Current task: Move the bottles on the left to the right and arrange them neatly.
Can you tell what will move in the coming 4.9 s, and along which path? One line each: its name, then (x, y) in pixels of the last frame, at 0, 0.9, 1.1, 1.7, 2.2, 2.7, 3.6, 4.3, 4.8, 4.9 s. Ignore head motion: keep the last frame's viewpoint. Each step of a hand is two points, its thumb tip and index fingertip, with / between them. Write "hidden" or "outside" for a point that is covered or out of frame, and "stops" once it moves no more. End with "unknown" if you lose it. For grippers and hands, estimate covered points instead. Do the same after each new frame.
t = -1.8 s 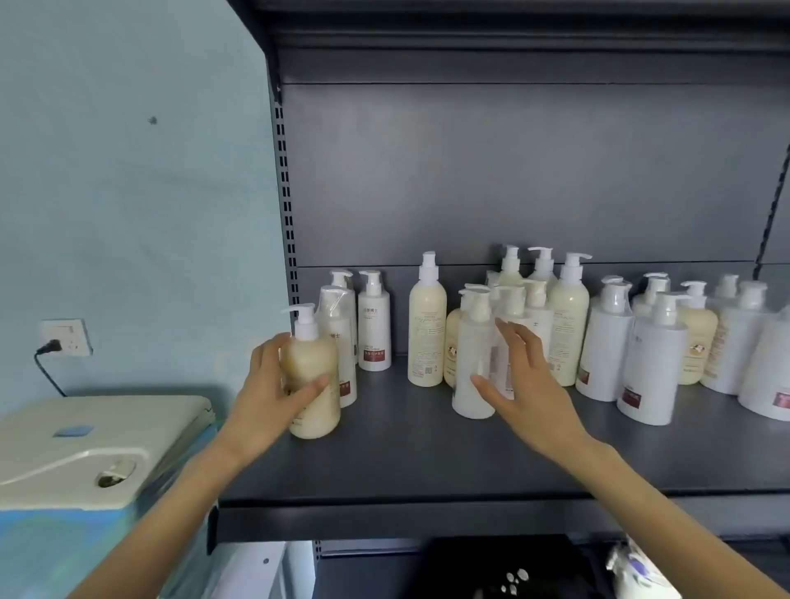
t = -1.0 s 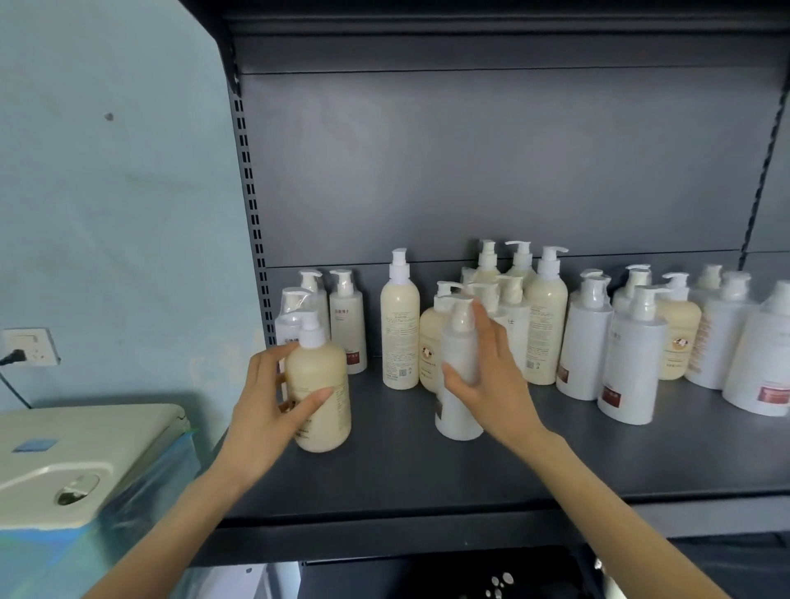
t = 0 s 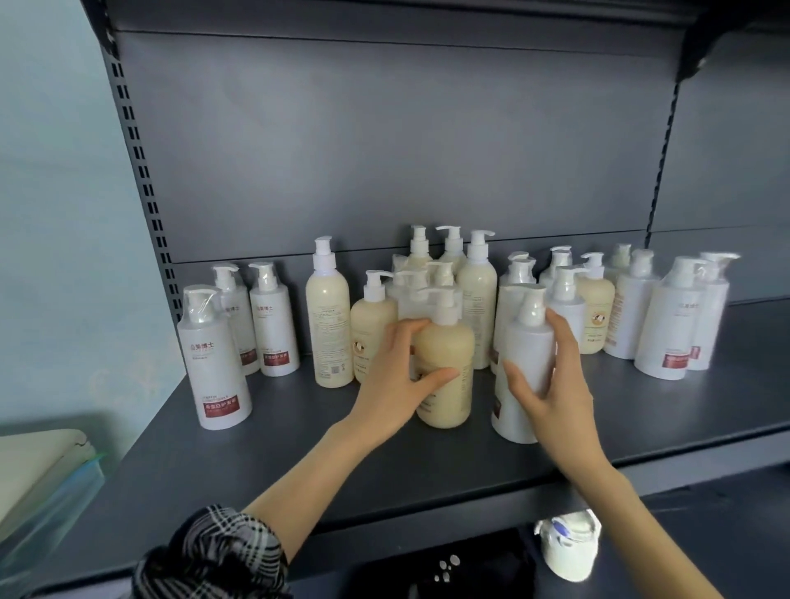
squat cream pump bottle: (444, 371) (462, 364) (461, 360) (461, 360) (461, 360) (461, 364) (488, 352) stops
white pump bottle with red label: (523, 375) (527, 376) (513, 383) (453, 395) (317, 407) (273, 403) (264, 389) stops
white pump bottle with red label: (395, 332) (395, 332) (395, 332) (395, 332) (395, 332) (395, 332) (397, 345) (394, 353) (325, 392) (314, 396)
left hand: (454, 371)/(432, 321) (470, 359)/(452, 306) (494, 362)/(472, 300) (470, 376)/(450, 316) (333, 391)/(307, 324) (286, 382)/(254, 326) (284, 392)/(247, 334) (297, 391)/(249, 331) (284, 388)/(258, 334) (283, 388)/(257, 335)
right hand: (505, 365)/(543, 310) (504, 384)/(565, 325) (494, 398)/(541, 335) (445, 419)/(483, 347) (389, 402)/(397, 353) (454, 374)/(453, 323) (403, 332)/(430, 276) (391, 357)/(424, 295) (344, 386)/(359, 322) (335, 389)/(349, 325)

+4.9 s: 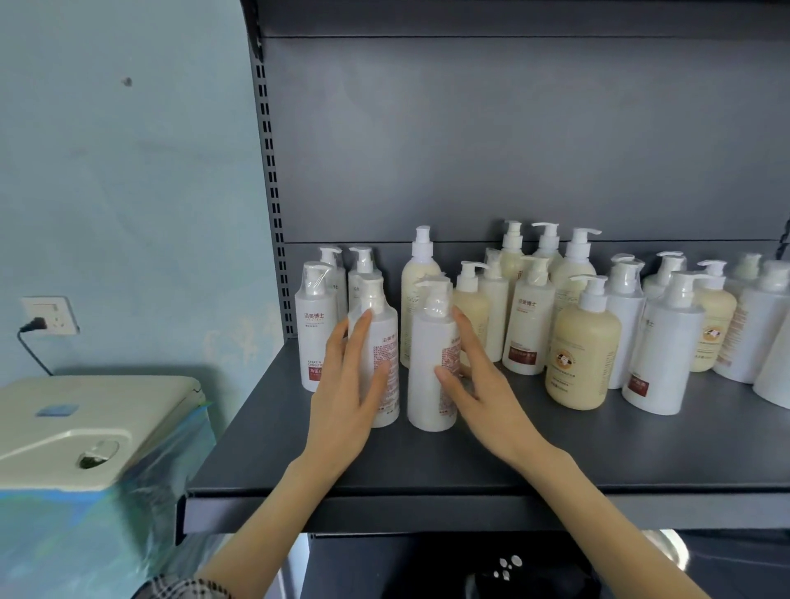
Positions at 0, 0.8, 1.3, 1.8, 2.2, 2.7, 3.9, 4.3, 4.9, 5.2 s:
white pump bottle with red label: (374, 361) (350, 364) (319, 355) (323, 335) (329, 336) stops
white pump bottle with red label: (433, 366) (398, 365) (360, 354) (360, 336) (368, 333) (383, 324) stops
squat cream pump bottle: (473, 314) (473, 314) (473, 314) (473, 314) (473, 314) (473, 314) (450, 310) (449, 311) (445, 299) (444, 290)
left hand: (389, 360)/(372, 309) (364, 363)/(348, 312) (324, 357)/(307, 305) (326, 337)/(312, 291) (336, 345)/(319, 297) (347, 354)/(320, 298) stops
right hand: (434, 367)/(451, 309) (398, 379)/(416, 309) (361, 375)/(383, 308) (361, 362)/(382, 297) (365, 360)/(388, 296) (404, 330)/(417, 287) (412, 336)/(433, 285) (445, 326)/(452, 283) (431, 317)/(442, 280) (411, 300)/(428, 268)

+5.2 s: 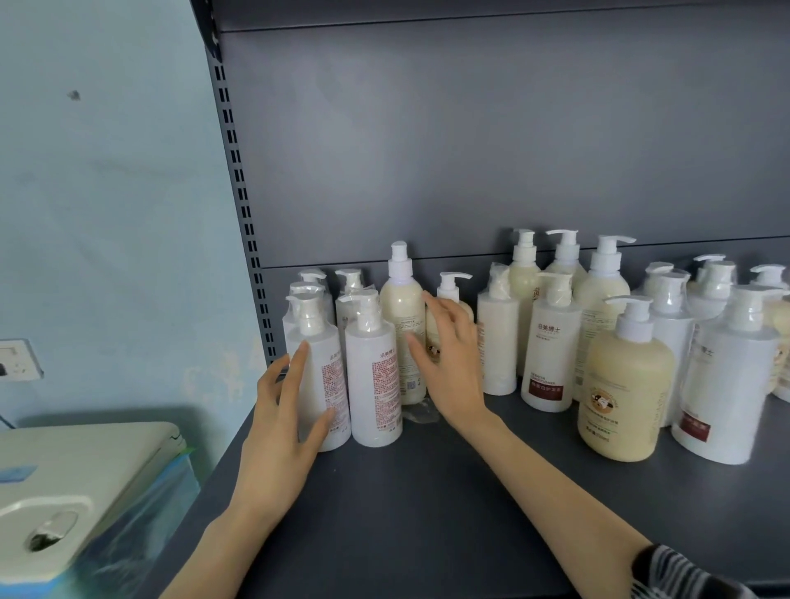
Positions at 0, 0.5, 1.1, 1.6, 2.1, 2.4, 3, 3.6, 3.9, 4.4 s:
squat cream pump bottle: (449, 331) (449, 321) (454, 322) (468, 317) stops
white pump bottle with red label: (497, 338) (497, 338) (497, 338) (491, 328) (458, 350) (428, 361) (424, 367) (412, 372) stops
white pump bottle with red label: (552, 351) (552, 351) (552, 351) (552, 351) (552, 351) (552, 351) (552, 351) (552, 351) (552, 351) (551, 333)
left hand: (329, 408)/(300, 345) (330, 412)/(303, 348) (331, 411)/(302, 345) (329, 411)/(302, 345) (332, 412)/(302, 343) (331, 411)/(303, 342) (330, 407)/(300, 340) (344, 411)/(275, 339) stops
right hand: (409, 331)/(428, 291) (395, 320)/(418, 276) (421, 320)/(428, 289) (465, 330)/(508, 276) (438, 323)/(464, 289) (438, 332)/(427, 295) (420, 352)/(425, 316) (415, 345)/(416, 325) (488, 301)/(507, 271) (509, 313)/(544, 267)

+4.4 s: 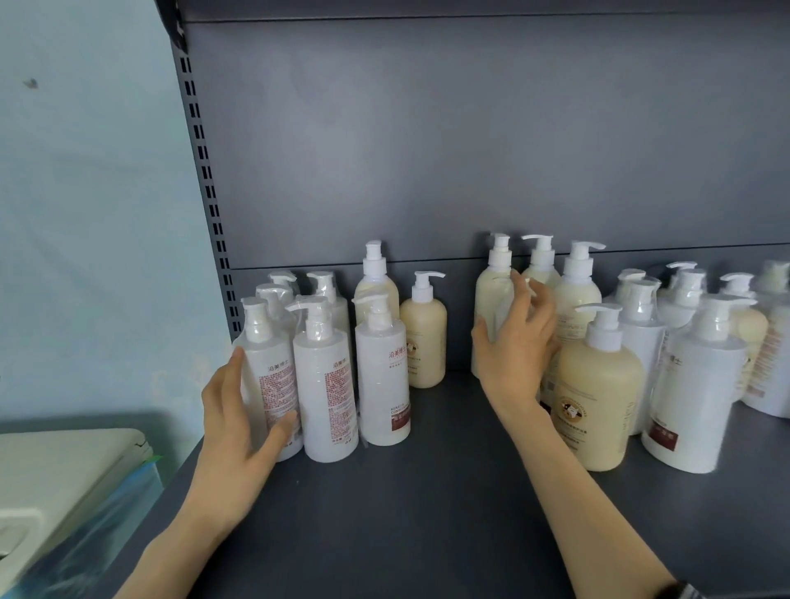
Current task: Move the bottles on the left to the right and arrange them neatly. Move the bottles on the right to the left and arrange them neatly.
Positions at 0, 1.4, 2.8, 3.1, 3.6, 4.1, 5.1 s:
white pump bottle with red label: (523, 340) (430, 366) stops
white pump bottle with red label: (695, 395) (695, 395) (695, 395) (695, 395) (695, 395) (695, 395) (679, 407)
left hand: (293, 416)/(241, 342) (290, 413)/(244, 341) (297, 467)/(261, 391) (388, 480)/(357, 402) (565, 429)/(520, 357) (640, 415)/(589, 334) (773, 360)/(694, 302)
right hand: (482, 319)/(517, 272) (420, 341)/(429, 310) (509, 458)/(519, 397) (667, 500)/(695, 425) outside outside/(788, 350) (721, 399)/(676, 368)

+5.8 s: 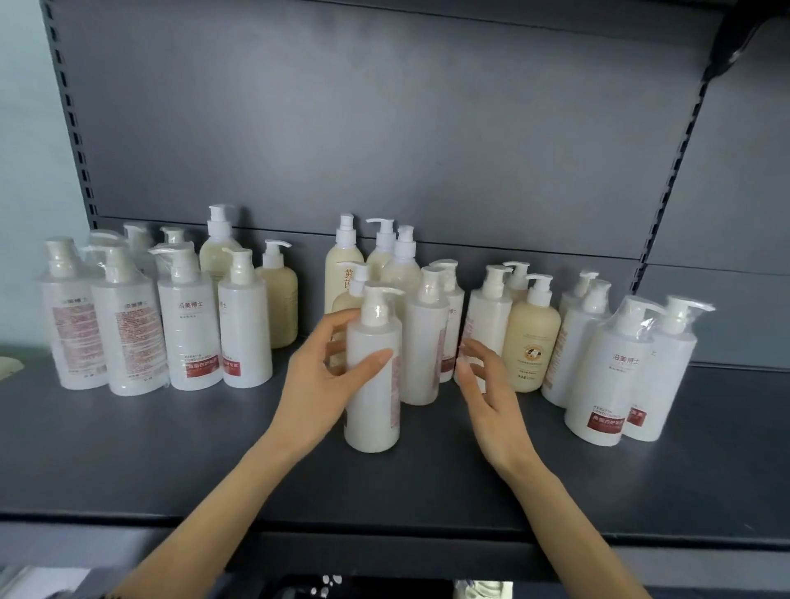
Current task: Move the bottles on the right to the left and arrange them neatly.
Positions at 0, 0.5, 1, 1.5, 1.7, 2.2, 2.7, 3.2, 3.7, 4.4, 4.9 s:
white pump bottle with red label: (373, 379) (339, 373) (337, 373) (340, 375) (341, 376) (321, 380) (205, 374) (113, 356) (120, 347) (104, 360) (104, 360)
white pump bottle with red label: (423, 346) (420, 346) (420, 345) (417, 371) (408, 377) (359, 385) (261, 388) (125, 374) (120, 361) stops
left hand: (388, 356)/(372, 313) (366, 368)/(333, 312) (367, 371)/(317, 310) (363, 370)/(319, 315) (360, 374)/(313, 316) (309, 378)/(272, 313) (167, 370)/(110, 304) (56, 352)/outside (42, 375)/outside outside (113, 456)/(109, 375)
right hand: (462, 363)/(459, 335) (413, 375)/(444, 318) (399, 350)/(436, 295) (394, 379)/(434, 313) (392, 368)/(430, 320) (337, 368)/(383, 325) (229, 370)/(286, 322) (90, 362)/(129, 303) (78, 367)/(131, 294) (237, 416)/(291, 337) (506, 489)/(542, 405)

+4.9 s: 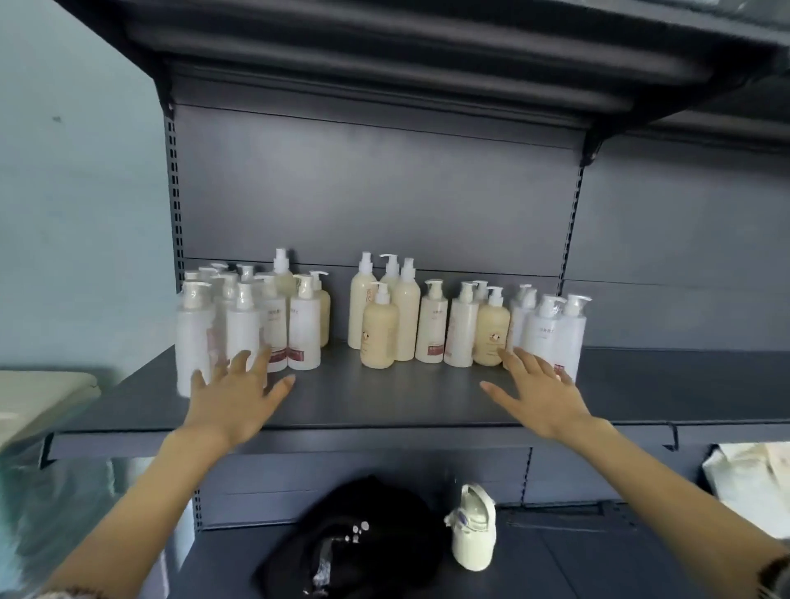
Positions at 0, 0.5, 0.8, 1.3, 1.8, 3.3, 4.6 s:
white pump bottle with red label: (431, 326) (431, 326) (431, 326) (431, 326) (433, 326) (440, 336) (382, 340)
white pump bottle with red label: (462, 330) (462, 330) (462, 330) (462, 330) (458, 328) (458, 330) (425, 340)
left hand: (289, 373)/(269, 340) (361, 330)/(343, 303) (421, 307)/(411, 278) (435, 284)/(449, 264) (432, 282)/(433, 285) (444, 325)/(426, 278) (393, 343)/(399, 310)
right hand: (483, 381)/(498, 346) (491, 350)/(501, 315) (466, 322)/(478, 287) (450, 312)/(474, 282) (447, 322)/(469, 288) (455, 318)/(465, 291) (415, 348)/(433, 304)

